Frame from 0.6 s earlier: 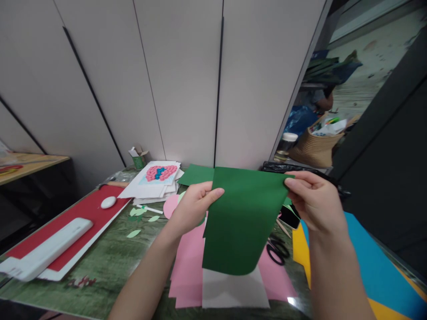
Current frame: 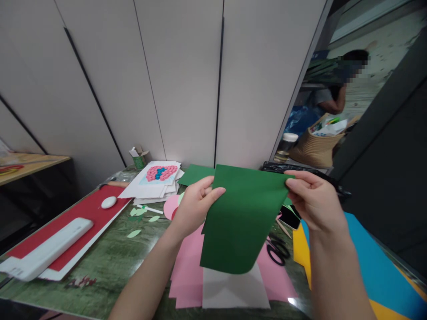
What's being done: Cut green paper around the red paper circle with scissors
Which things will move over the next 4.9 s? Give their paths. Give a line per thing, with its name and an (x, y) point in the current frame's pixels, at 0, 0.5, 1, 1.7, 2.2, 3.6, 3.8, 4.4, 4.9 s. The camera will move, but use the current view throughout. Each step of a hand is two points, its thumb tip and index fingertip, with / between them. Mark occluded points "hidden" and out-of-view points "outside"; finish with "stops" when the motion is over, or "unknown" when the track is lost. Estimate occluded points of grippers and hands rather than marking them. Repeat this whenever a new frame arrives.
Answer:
left hand: (223, 188)/(220, 192) (224, 188)/(207, 160) (224, 191)/(210, 162) (221, 186)/(213, 160) (219, 189)/(225, 191) (222, 193)/(220, 164) (221, 192)/(221, 168) (222, 193)/(224, 170) (222, 193)/(224, 170)

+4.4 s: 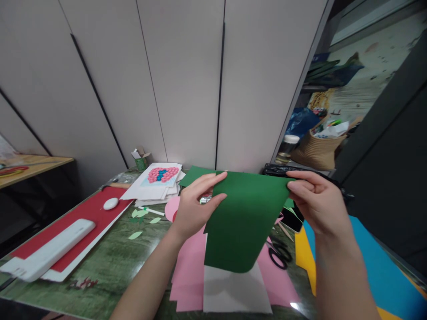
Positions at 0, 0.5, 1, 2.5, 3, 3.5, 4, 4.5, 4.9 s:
dark green paper sheet: (244, 217) (244, 220) (242, 212) (244, 217) (242, 221) (245, 220) (245, 228) (247, 225) (248, 219)
left hand: (224, 196)/(226, 173) (223, 195)/(226, 172) (220, 188)/(221, 170) (223, 193)/(227, 177) (223, 192)/(226, 176) (224, 194)/(223, 169) (223, 195)/(223, 168) (222, 194)/(219, 165) (223, 194)/(216, 163)
right hand: (287, 183)/(288, 174) (287, 182)/(288, 175) (278, 183)/(282, 179) (286, 181)/(289, 181) (285, 179)/(289, 184) (285, 179)/(286, 182) (276, 183)/(280, 188) (274, 185)/(277, 188) (271, 185)/(272, 189)

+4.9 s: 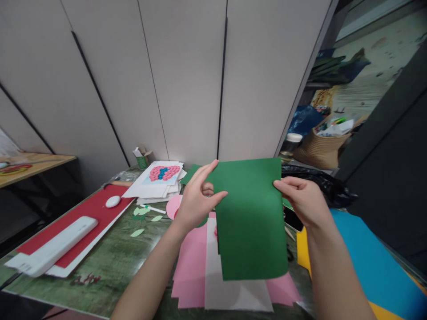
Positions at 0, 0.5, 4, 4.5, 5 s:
dark green paper sheet: (250, 218) (249, 214) (254, 189) (258, 187) (264, 186)
right hand: (273, 184)/(274, 188) (273, 184)/(273, 186) (285, 180)/(284, 183) (290, 178)/(289, 181) (297, 175)/(294, 177)

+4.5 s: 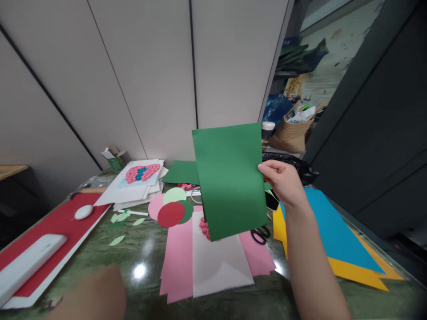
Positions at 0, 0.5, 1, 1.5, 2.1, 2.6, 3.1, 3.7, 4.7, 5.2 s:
dark green paper sheet: (231, 179) (236, 178) (221, 180) (219, 181) (225, 186) (222, 190) (224, 193) (223, 201) (223, 210) (219, 206)
right hand: (257, 167)/(258, 170) (263, 164)/(262, 166) (248, 168)/(248, 171) (249, 171)/(250, 175) (252, 167)/(253, 169) (253, 164)/(253, 164) (251, 165)/(251, 166) (252, 167)/(250, 166) (249, 167)/(247, 174) (246, 167)/(244, 174)

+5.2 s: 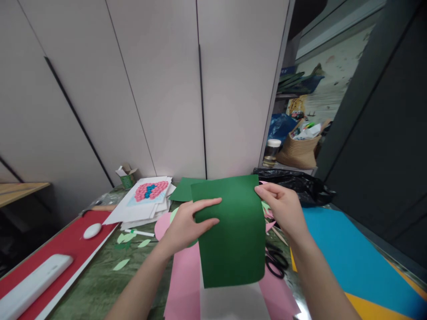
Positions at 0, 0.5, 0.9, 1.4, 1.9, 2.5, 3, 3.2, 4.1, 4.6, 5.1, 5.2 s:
dark green paper sheet: (230, 230) (230, 228) (232, 233) (233, 239) (232, 234) (229, 228) (226, 220) (224, 217) (221, 203) stops
left hand: (216, 218)/(221, 201) (217, 218)/(221, 203) (218, 220)/(223, 205) (219, 223)/(225, 207) (220, 222)/(226, 210) (212, 211)/(215, 195) (210, 212)/(209, 186) (210, 213)/(206, 183) (208, 210)/(201, 179) stops
right hand: (256, 189)/(254, 195) (259, 187)/(255, 192) (259, 187)/(254, 188) (260, 187)/(257, 192) (258, 186)/(258, 192) (250, 190)/(251, 196) (249, 193)/(250, 200) (247, 195)/(250, 203) (248, 192)/(248, 198) (248, 192)/(249, 199) stops

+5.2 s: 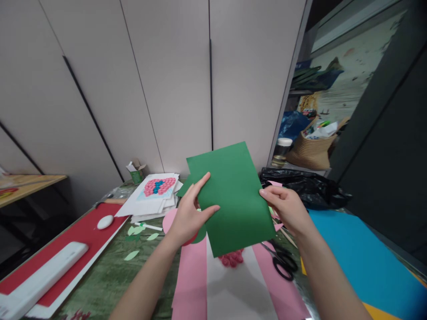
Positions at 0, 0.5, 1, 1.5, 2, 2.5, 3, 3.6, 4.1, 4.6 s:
dark green paper sheet: (231, 198) (229, 196) (228, 194) (225, 185) (224, 184) (224, 185) (223, 187) (224, 184) (223, 182) (222, 180)
left hand: (217, 205)/(208, 174) (216, 203)/(206, 173) (214, 198)/(210, 180) (214, 203)/(207, 175) (213, 204)/(205, 174) (213, 205)/(203, 173) (213, 205)/(204, 175) (214, 205)/(211, 182) (214, 205)/(211, 181) (213, 204)/(209, 179)

